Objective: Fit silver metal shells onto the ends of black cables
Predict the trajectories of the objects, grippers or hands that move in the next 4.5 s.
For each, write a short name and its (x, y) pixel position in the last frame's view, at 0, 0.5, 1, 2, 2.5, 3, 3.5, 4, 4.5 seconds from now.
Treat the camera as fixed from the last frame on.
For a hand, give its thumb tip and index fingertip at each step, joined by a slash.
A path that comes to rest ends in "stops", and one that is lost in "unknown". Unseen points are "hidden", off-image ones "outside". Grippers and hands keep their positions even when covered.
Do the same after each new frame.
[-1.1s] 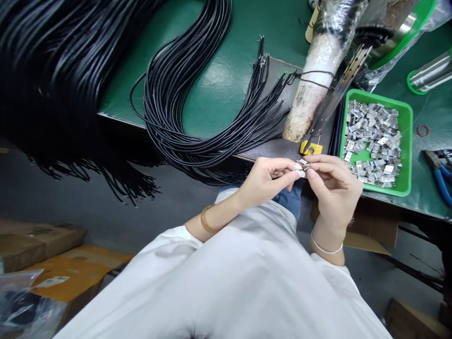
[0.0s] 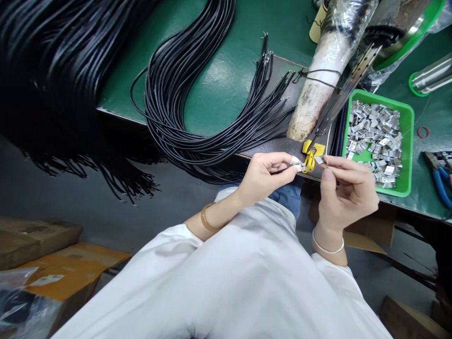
black cable: (280, 170) (281, 162) (284, 157) (284, 156) (285, 158) (286, 157) (287, 164) (279, 164) (281, 158)
silver metal shell: (319, 160) (305, 161) (305, 157) (304, 154) (304, 157) (307, 155) (309, 162) (306, 163) (307, 154)
left hand: (304, 170)/(301, 169) (311, 163)/(300, 169) (312, 156)/(301, 164) (305, 156)/(304, 161) (303, 158)/(302, 162) (306, 155)/(305, 161) (304, 165)/(304, 170) (301, 164)/(304, 167) (301, 159)/(306, 159)
right hand: (324, 171)/(327, 170) (308, 172)/(311, 172) (307, 171)/(308, 172) (308, 167)/(310, 165) (308, 169)/(310, 167) (308, 165)/(310, 162) (313, 167)/(314, 168) (311, 165)/(315, 167) (310, 160)/(311, 161)

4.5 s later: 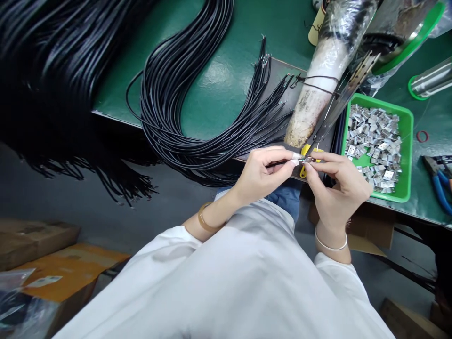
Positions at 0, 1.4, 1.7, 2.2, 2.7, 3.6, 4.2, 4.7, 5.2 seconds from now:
thin silver solder wire: hidden hidden hidden hidden hidden (338, 137) (356, 120) (370, 107) hidden
left hand: (298, 164)/(303, 164) (302, 169)/(302, 173) (300, 167)/(300, 174) (300, 160)/(303, 166) (299, 164)/(299, 169) unknown
right hand: (307, 165)/(308, 167) (349, 185)/(374, 175) (310, 173)/(313, 171) (307, 167)/(308, 165) (304, 177)/(306, 178) (301, 186)/(299, 186) unknown

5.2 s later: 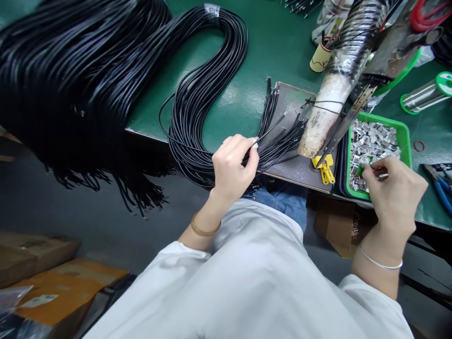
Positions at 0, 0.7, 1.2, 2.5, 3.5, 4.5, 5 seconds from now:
black cable: (260, 139) (293, 181) (295, 180) (293, 184) (289, 180) (293, 170) (293, 173)
silver metal shell: (364, 164) (332, 177) (316, 177) (311, 177) (330, 175) (314, 166) (313, 169)
left hand: (252, 146)/(258, 145) (315, 182)/(310, 187) (319, 190)/(311, 185) (322, 194)/(305, 199) (314, 187)/(306, 184) (313, 169)/(310, 174) (311, 172)/(309, 175)
right hand: (365, 169)/(373, 171) (333, 182)/(333, 183) (318, 182)/(318, 180) (316, 188)/(312, 184) (342, 188)/(340, 180) (316, 177)/(320, 175) (316, 179)/(320, 178)

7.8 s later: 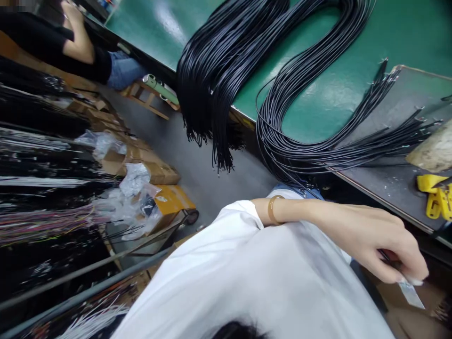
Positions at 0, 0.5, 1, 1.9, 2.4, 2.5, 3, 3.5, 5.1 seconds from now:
black cable: (388, 261) (382, 203) (379, 195) (382, 186) (391, 199) (392, 205) (376, 187) (381, 182) (362, 210)
silver metal shell: (411, 295) (430, 223) (418, 207) (431, 194) (445, 218) (444, 225) (432, 200) (426, 191) (389, 217)
left hand: (411, 269)/(384, 274) (419, 237)/(404, 217) (428, 216)/(400, 208) (412, 191)/(413, 197) (436, 226)/(419, 213) (430, 231)/(417, 219) (417, 202)/(413, 200) (415, 190)/(413, 192) (377, 218)/(374, 219)

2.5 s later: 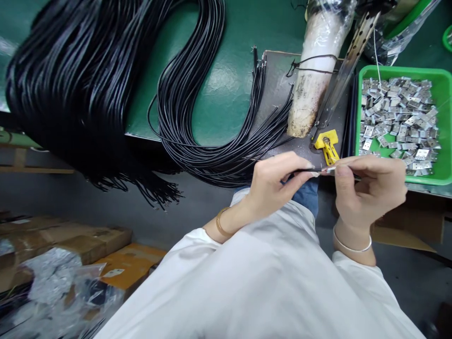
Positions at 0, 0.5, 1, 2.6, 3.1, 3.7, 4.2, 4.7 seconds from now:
black cable: (297, 171) (283, 161) (287, 154) (290, 181) hidden hidden hidden hidden
silver metal shell: (328, 170) (317, 155) (313, 149) (308, 178) hidden hidden hidden hidden
black cable: hidden hidden hidden hidden (286, 142) (282, 159) (296, 172) (292, 173)
silver metal shell: hidden hidden hidden hidden (377, 140) (395, 161) (332, 159) (314, 164)
thin silver solder wire: (376, 61) (376, 61) (376, 61) (376, 61) (379, 75) (369, 116) (366, 114) (361, 116)
left hand: (321, 181)/(314, 175) (308, 161)/(309, 159) (307, 151)/(309, 152) (300, 183)/(301, 184) (283, 144)/(285, 144) (288, 159)/(296, 158) (315, 173)/(316, 171) (320, 180)/(308, 186)
right hand: (333, 166)/(340, 166) (322, 166)/(328, 165) (315, 160)/(318, 160) unknown

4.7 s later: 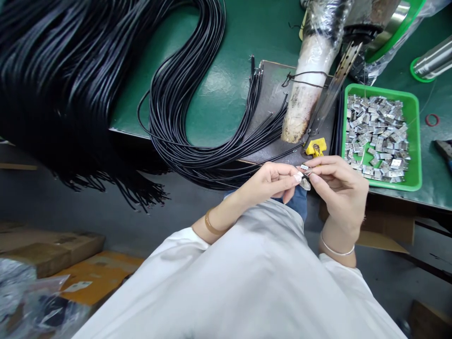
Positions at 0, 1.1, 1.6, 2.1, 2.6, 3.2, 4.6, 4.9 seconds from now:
black cable: (284, 176) (281, 168) (280, 167) (279, 166) (280, 160) (280, 155) (280, 160) (281, 166)
silver metal shell: (305, 169) (307, 164) (306, 163) (309, 161) (303, 157) (305, 150) (304, 157) (310, 167)
left hand: (310, 183)/(299, 189) (305, 170)/(298, 172) (300, 167)/(296, 171) (303, 166)/(296, 170) (305, 163)/(301, 163) (300, 152)/(301, 157) (300, 159)/(299, 164) (306, 170)/(301, 172)
right hand: (309, 175)/(308, 173) (315, 183)/(313, 176) (311, 174)/(317, 175) (315, 177)/(319, 174) (303, 175)/(305, 178) (307, 168)/(307, 168) (304, 168)/(308, 171) (306, 172)/(310, 171)

